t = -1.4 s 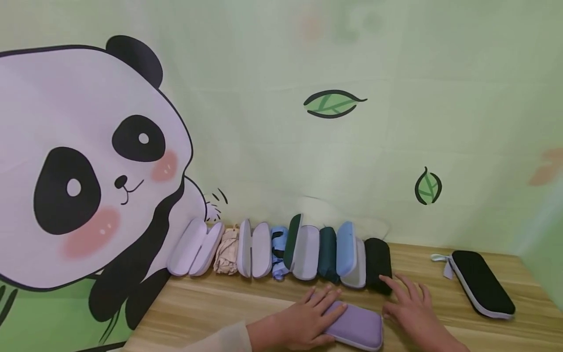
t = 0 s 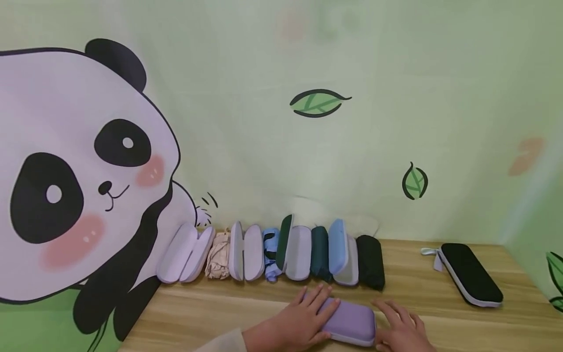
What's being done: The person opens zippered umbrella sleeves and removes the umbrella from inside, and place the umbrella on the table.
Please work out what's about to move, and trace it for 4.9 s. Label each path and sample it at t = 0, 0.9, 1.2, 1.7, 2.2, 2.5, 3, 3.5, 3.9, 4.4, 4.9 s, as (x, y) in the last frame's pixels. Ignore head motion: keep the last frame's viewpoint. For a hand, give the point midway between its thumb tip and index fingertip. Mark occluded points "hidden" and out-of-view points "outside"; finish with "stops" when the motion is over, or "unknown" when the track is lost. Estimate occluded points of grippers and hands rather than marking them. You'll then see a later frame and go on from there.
purple zippered umbrella case: (345, 322) (338, 315) (340, 316) (339, 315) (338, 316) (337, 317) (340, 315) (341, 315) (337, 327) (332, 319) (337, 318)
left hand: (329, 305) (329, 304) (328, 314) (323, 318) (324, 317) (324, 319) (333, 300) (336, 304) (330, 319) (348, 337) (350, 339)
right hand: (365, 336) (347, 328) (354, 323) (354, 321) (337, 332) (338, 330) (350, 295) (354, 292) (360, 292) (358, 295) (358, 299)

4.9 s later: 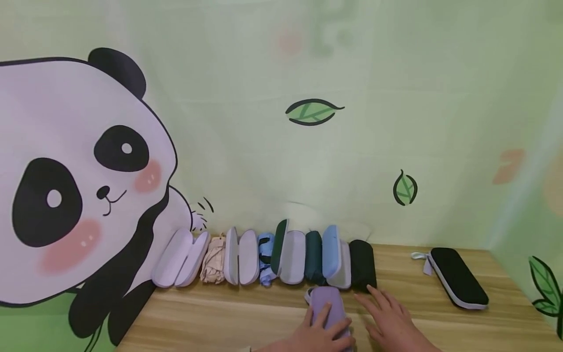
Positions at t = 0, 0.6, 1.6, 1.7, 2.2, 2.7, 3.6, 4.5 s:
purple zippered umbrella case: (330, 321) (329, 319) (311, 324) stops
lavender folded umbrella: hidden (332, 320) (332, 320) (332, 320) (330, 325) (329, 323) (343, 309) (368, 325)
left hand: (343, 342) (329, 325) (301, 322) (301, 321) (302, 321) (301, 321) (302, 325) (302, 327)
right hand: (351, 301) (352, 301) (335, 301) (333, 301) (323, 299) (312, 306) (331, 287) (351, 309)

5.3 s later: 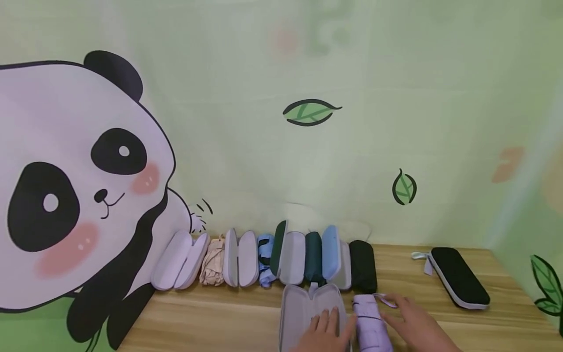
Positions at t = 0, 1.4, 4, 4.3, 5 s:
purple zippered umbrella case: (314, 319) (391, 314) (391, 268) stops
lavender folded umbrella: (372, 327) (434, 324) (423, 277) stops
black zippered umbrella case with gray trim: (459, 278) (459, 278) hidden (431, 314) (365, 323)
left hand: (350, 326) (405, 313) unknown

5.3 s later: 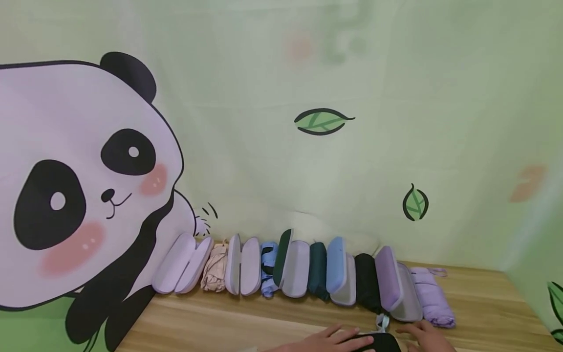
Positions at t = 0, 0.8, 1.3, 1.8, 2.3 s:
black zippered umbrella case with gray trim: (369, 345) (354, 340) stops
left hand: (353, 349) (338, 351) stops
right hand: (389, 324) (363, 321) (362, 323) (364, 322) (374, 331)

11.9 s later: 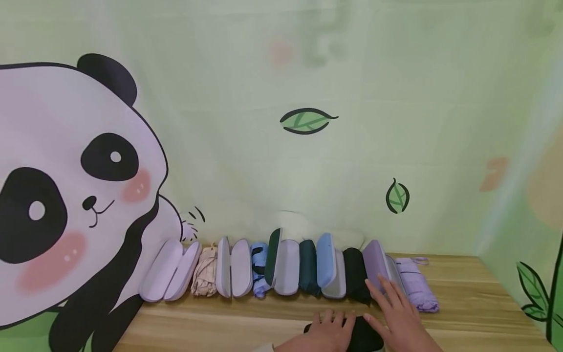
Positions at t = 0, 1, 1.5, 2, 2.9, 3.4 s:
black zippered umbrella case with gray trim: (347, 335) (339, 323) (340, 322) (339, 318) (324, 322) (320, 324)
left hand: (347, 325) (347, 339) (355, 334) (347, 325) (315, 318) (305, 332)
right hand: (354, 288) (359, 294) (360, 295) (360, 295) (345, 299) (339, 302)

